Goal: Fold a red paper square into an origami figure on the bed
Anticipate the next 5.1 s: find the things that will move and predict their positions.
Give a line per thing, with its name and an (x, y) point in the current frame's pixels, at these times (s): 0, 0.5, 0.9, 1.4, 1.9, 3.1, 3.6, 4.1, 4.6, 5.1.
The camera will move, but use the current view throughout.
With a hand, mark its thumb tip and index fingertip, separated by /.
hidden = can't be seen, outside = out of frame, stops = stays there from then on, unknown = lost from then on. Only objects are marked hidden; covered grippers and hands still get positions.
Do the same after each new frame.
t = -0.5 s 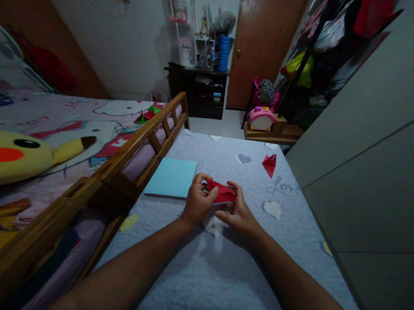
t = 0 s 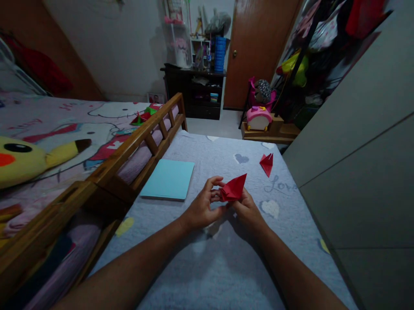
red folded origami paper: (234, 189) (228, 189) (226, 188) (220, 197) (219, 203) (223, 222) stops
left hand: (227, 209)/(224, 181) (220, 198)/(226, 196) (224, 200)/(225, 195) (221, 190)/(222, 193) (222, 189)/(221, 195) (232, 203)/(229, 209) stops
right hand: (226, 196)/(224, 187) (224, 200)/(227, 186) (229, 196)/(227, 197) (225, 205)/(218, 204) (236, 191)/(231, 191) (231, 193)/(230, 199) (226, 197)/(228, 199) (226, 197)/(226, 200) (232, 191)/(230, 202) (227, 194)/(230, 200)

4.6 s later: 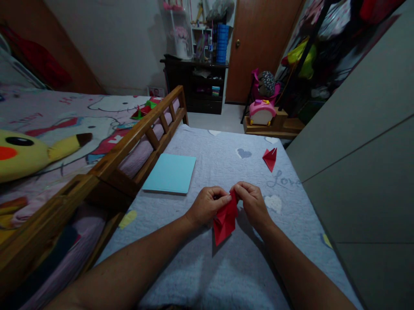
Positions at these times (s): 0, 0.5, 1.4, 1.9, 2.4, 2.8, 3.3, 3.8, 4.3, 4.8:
red folded origami paper: (225, 218) (226, 216) (234, 211) (224, 193) (227, 198) (227, 198) (227, 200) (227, 201) (224, 203) (223, 204)
left hand: (235, 199)/(231, 203) (233, 197)/(230, 203) (234, 198)/(230, 205) (218, 181)/(220, 188) (224, 186)/(226, 190) (227, 187)/(226, 191) (225, 192)/(225, 191) (224, 187)/(223, 193) (226, 193)/(224, 197) (224, 194)/(223, 197)
right hand: (234, 185)/(232, 196) (229, 188)/(232, 194) (239, 183)/(239, 187) (236, 196)/(234, 185) (228, 191)/(226, 189) (228, 193)/(226, 193) (229, 192)/(225, 193) (227, 192)/(224, 194) (226, 192)/(222, 195) (225, 193)/(221, 196)

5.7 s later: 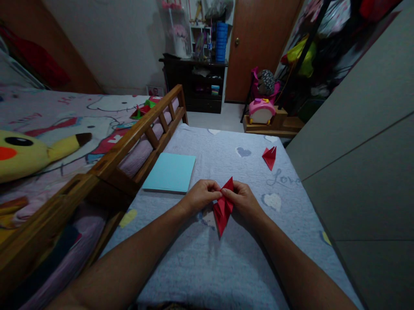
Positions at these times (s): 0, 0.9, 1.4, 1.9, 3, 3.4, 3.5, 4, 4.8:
red folded origami paper: (223, 206) (233, 195) (233, 195) (234, 200) (235, 201) (235, 201) (235, 200) (235, 194) (235, 196)
left hand: (224, 195)/(221, 195) (226, 200)/(229, 200) (227, 198)/(229, 199) (228, 200)/(229, 202) (227, 200)/(230, 203) (226, 201)/(229, 203) (227, 201)/(229, 204) (226, 198)/(229, 200) (229, 203)/(236, 205)
right hand: (221, 189)/(223, 195) (230, 187)/(230, 190) (227, 190)/(230, 194) (227, 191)/(231, 198) (226, 190)/(228, 197) (228, 187)/(231, 194) (230, 184)/(233, 192) (237, 187)/(232, 186) (230, 188)/(233, 195)

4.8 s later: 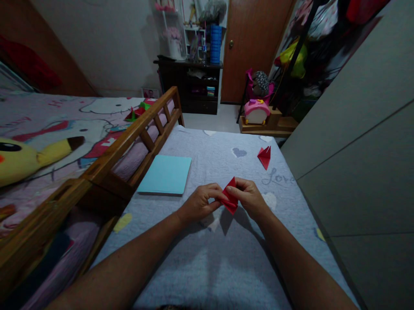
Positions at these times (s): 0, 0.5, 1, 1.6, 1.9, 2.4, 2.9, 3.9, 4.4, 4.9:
red folded origami paper: (230, 196) (232, 198) (223, 187) (223, 185) (222, 180) (224, 186) (223, 189) (228, 194) (229, 199) (223, 185)
left hand: (225, 203)/(231, 205) (226, 204)/(232, 206) (215, 189)/(216, 193) (216, 188)/(218, 190) (217, 188)/(215, 186) (223, 194)/(220, 186) (223, 191)/(222, 194) (224, 196)/(222, 201) (226, 200)/(222, 206) (226, 197)/(223, 198)
right hand: (225, 188)/(229, 195) (243, 176)/(240, 177) (234, 195)/(231, 182) (227, 197)/(226, 186) (227, 188)/(225, 190) (223, 188)/(223, 188) (225, 186)/(224, 193) (221, 191)/(225, 195) (237, 178)/(238, 184) (222, 193)/(222, 194)

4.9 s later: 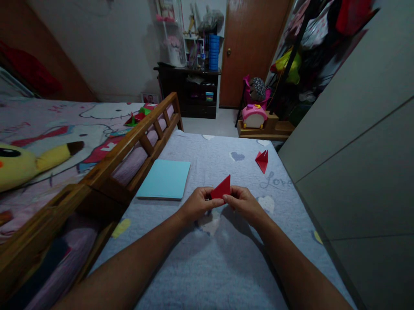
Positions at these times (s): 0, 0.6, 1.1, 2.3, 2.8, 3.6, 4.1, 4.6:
red folded origami paper: (221, 189) (224, 201) (221, 202) (219, 207) (220, 207) stops
left hand: (225, 201)/(222, 202) (228, 210)/(222, 215) (222, 212)/(218, 210) (213, 210)/(222, 201) (215, 202)/(217, 204) (215, 199)/(215, 200) (217, 208)/(217, 208) (211, 211)/(215, 210)
right hand: (221, 197)/(221, 198) (229, 188)/(233, 195) (229, 189)/(227, 188) (225, 207)/(222, 205) (226, 201)/(224, 205) (228, 199)/(226, 200) (223, 200)/(224, 199) (231, 201)/(226, 187)

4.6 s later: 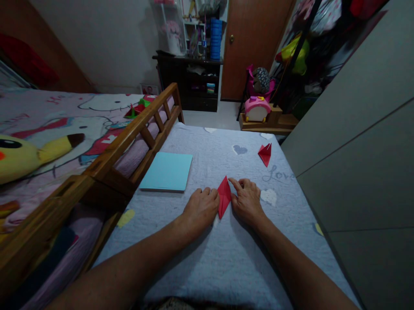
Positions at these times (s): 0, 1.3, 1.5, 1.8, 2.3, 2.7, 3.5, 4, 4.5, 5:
red folded origami paper: (224, 197) (220, 188) (218, 186) (220, 189) (222, 198) stops
left hand: (214, 203)/(217, 202) (229, 197)/(224, 190) (222, 185)/(224, 188) (222, 184)/(221, 179) (223, 192)/(227, 191) (216, 199)/(217, 195) (215, 193)/(213, 192) (217, 193)/(214, 194) (214, 194)/(211, 193) (217, 190)/(213, 191)
right hand: (233, 194)/(228, 180) (230, 191)/(231, 185) (231, 194)/(229, 186) (229, 196)/(221, 189) (227, 198)/(221, 198) (226, 194)/(221, 191) (225, 193)/(223, 194) (222, 192)/(223, 191) (228, 193)/(224, 178) (230, 191)/(229, 189)

